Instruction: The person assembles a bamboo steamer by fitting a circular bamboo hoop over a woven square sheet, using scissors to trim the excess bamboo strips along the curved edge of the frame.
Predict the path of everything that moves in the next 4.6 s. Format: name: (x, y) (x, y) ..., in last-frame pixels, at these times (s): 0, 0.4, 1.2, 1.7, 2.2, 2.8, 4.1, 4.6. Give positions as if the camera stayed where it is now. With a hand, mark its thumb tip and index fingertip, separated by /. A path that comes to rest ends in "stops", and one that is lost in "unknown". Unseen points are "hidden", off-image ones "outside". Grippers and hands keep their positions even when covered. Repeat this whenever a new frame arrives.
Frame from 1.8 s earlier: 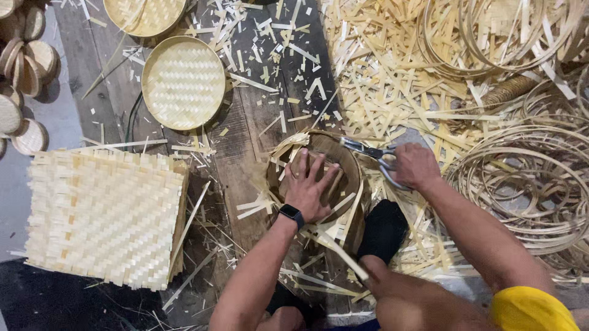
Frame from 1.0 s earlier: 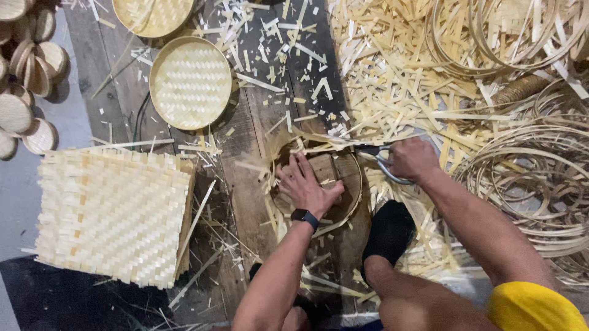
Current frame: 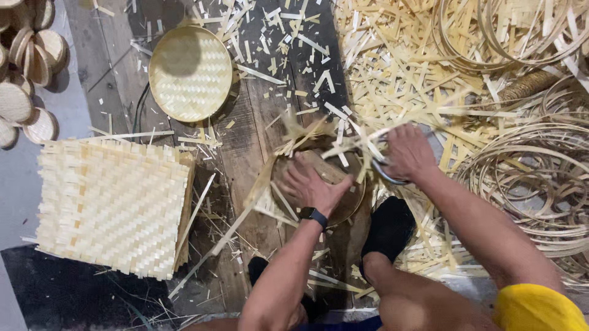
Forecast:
large metal scissors: (379, 154) (380, 160) (379, 155) (374, 159) (368, 153) (368, 156) (365, 156) (429, 131)
round wooden mold with block handle: (319, 181) (321, 182) (321, 184) (318, 185) (315, 184) (314, 184) (314, 192) (324, 169)
round woven bamboo tray: (319, 182) (321, 183) (321, 184) (318, 185) (315, 184) (314, 184) (314, 192) (324, 169)
left hand: (352, 181)/(297, 153) (349, 200)/(314, 148) (346, 191)/(295, 160) (338, 206)/(308, 155) (341, 206)/(309, 152) (345, 198)/(323, 159) (328, 226)/(342, 195) (300, 149)/(286, 147)
right hand: (377, 159)/(397, 146) (385, 155)/(397, 149) (378, 159)/(395, 153) (373, 163)/(392, 150) (375, 155)/(395, 154) (375, 154)/(391, 148) (375, 157)/(384, 150) (425, 162)/(439, 154)

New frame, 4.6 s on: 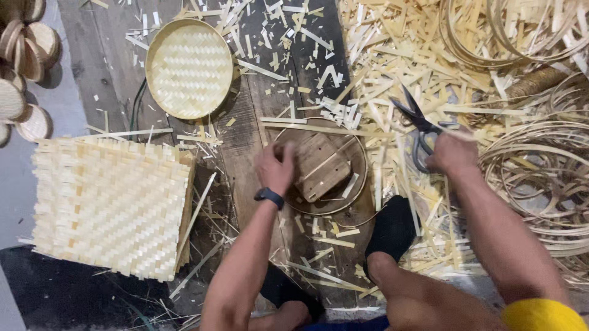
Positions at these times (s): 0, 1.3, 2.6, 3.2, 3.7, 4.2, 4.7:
round wooden mold with block handle: (320, 166) (320, 169) (326, 157) (347, 140) (366, 164) (321, 166) (321, 166)
round woven bamboo tray: (320, 166) (321, 170) (312, 160) (330, 144) (308, 160) (273, 158) (304, 161)
left hand: (296, 146)/(281, 144) (271, 166)/(270, 167) (295, 193)/(290, 176) (309, 183)/(303, 153) (265, 177)/(275, 160) (203, 150)/(213, 149) (310, 164)/(306, 158)
right hand: (420, 158)/(434, 149) (364, 167)/(366, 167) (320, 198)/(353, 136) (334, 183)/(365, 129) (393, 170)/(377, 163) (370, 187)/(350, 188) (371, 205)/(369, 201)

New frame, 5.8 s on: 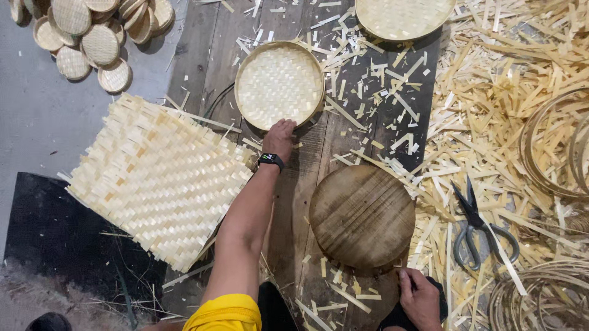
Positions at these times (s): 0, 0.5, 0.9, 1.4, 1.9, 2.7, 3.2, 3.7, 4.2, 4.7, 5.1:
round woven bamboo tray: (280, 86) (283, 98) stops
square woven bamboo sheet: (163, 179) (161, 180) (206, 157) (368, 218) (355, 217) (370, 224) stops
thin bamboo hoop: hidden hidden hidden hidden hidden (546, 214) outside (451, 263) (398, 267) outside (397, 315)
left hand: (285, 135)/(293, 121) (227, 203)/(201, 179) (251, 240)/(253, 223) (321, 213)/(312, 204) (306, 210)/(291, 201) (265, 192)/(246, 182) (380, 206)/(404, 199) (337, 218)/(339, 241) (302, 217)/(287, 202) (388, 251)/(418, 282) (378, 251)/(396, 231)
right hand: (402, 273)/(403, 271) (396, 279)/(398, 275) (408, 275)/(401, 272) (416, 234)/(418, 226) (448, 228)/(456, 222) (536, 260)/(525, 258) outside outside/(559, 284) outside outside (413, 246)/(432, 243)

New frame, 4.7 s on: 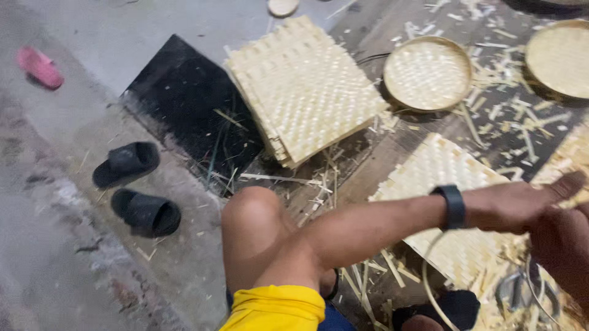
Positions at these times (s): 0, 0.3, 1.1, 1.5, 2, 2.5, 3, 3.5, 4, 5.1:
square woven bamboo sheet: (451, 210) (451, 210) (451, 210) (451, 210) (451, 210) (451, 210) (451, 210) (451, 210) (451, 210) (468, 189)
thin bamboo hoop: (497, 271) (492, 251) (509, 216) (501, 224) (509, 205) (477, 190) (457, 194) (456, 194) (452, 194) (463, 192)
left hand: (564, 179)/(537, 230) (498, 202)/(522, 194) (483, 131)/(463, 143) (487, 144)/(475, 155) (473, 132)/(466, 153) (435, 149)/(434, 145) (410, 166)/(407, 160) (410, 167)/(405, 163) (407, 167)/(404, 163) (499, 156)/(492, 159)
right hand: (504, 232)/(508, 216) (568, 194)/(583, 199) outside outside outside/(579, 246) (540, 223)/(542, 223) (506, 224)/(515, 223) (506, 224)/(514, 222) (502, 225)/(507, 226) (417, 211)/(431, 193)

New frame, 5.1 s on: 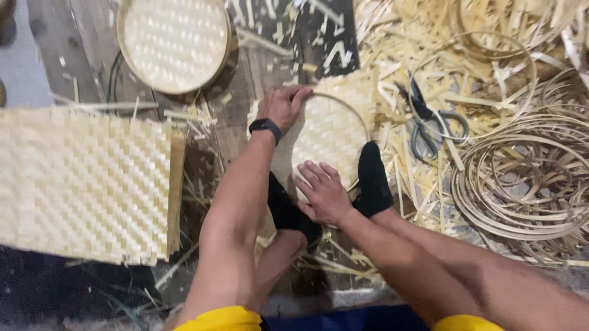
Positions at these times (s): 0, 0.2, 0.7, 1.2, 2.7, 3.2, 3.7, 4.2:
round wooden mold with block handle: hidden hidden hidden hidden (310, 178) (324, 189) (334, 171) (315, 161)
square woven bamboo sheet: (315, 140) (311, 144) (310, 147) (312, 151) (290, 171) (296, 177) (308, 165) (306, 157)
thin bamboo hoop: (315, 145) (313, 147) (314, 145) (316, 149) (309, 181) (323, 190) (333, 173) (315, 163)
thin bamboo hoop: (472, 86) (472, 86) (472, 86) (472, 86) (452, 99) (552, 171) (564, 176) (564, 176)
left hand: (307, 86)/(307, 87) (308, 87)/(310, 89) (309, 86)/(299, 96) (286, 93)/(280, 108) (289, 211)/(275, 182) (340, 210)/(326, 153) (360, 189)/(348, 135) (342, 170)/(290, 141)
right hand: (300, 196)/(293, 173) (328, 118)/(328, 99) (349, 91)/(349, 99) (349, 93)/(351, 110) (444, 152)/(445, 140) (493, 163)/(484, 156) (443, 150)/(453, 136) (419, 156)/(425, 145)

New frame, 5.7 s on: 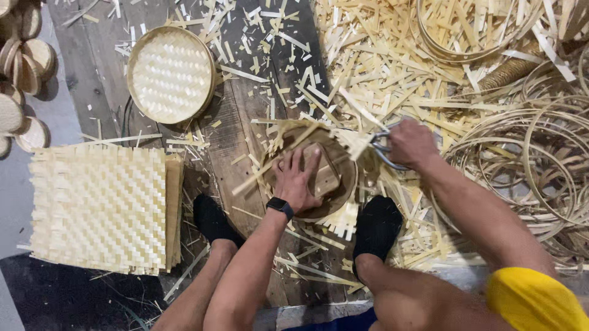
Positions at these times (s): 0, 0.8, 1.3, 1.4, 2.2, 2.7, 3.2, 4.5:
large metal scissors: (383, 144) (378, 146) (378, 146) (373, 148) (370, 151) (361, 156) (360, 154) (367, 155)
round wooden mold with block handle: (311, 173) (311, 176) (310, 180) (309, 180) (305, 181) (307, 180) (309, 184) (305, 185)
square woven bamboo sheet: (313, 175) (311, 174) (310, 178) (309, 178) (305, 179) (307, 179) (309, 184) (305, 185)
thin bamboo hoop: (311, 174) (311, 176) (310, 180) (309, 180) (305, 181) (307, 180) (309, 184) (305, 185)
left hand: (321, 204)/(316, 148) (335, 195)/(301, 147) (321, 207)/(315, 150) (320, 209)/(316, 151) (331, 198)/(301, 156) (320, 209)/(318, 158) (332, 179)/(300, 153) (328, 208)/(319, 164)
right hand: (379, 144)/(397, 145) (388, 138)/(393, 135) (381, 146)/(396, 142) (377, 142)/(388, 140) (376, 154)/(384, 144) (369, 151)/(378, 142) (363, 149)/(376, 148) (375, 153)/(384, 150)

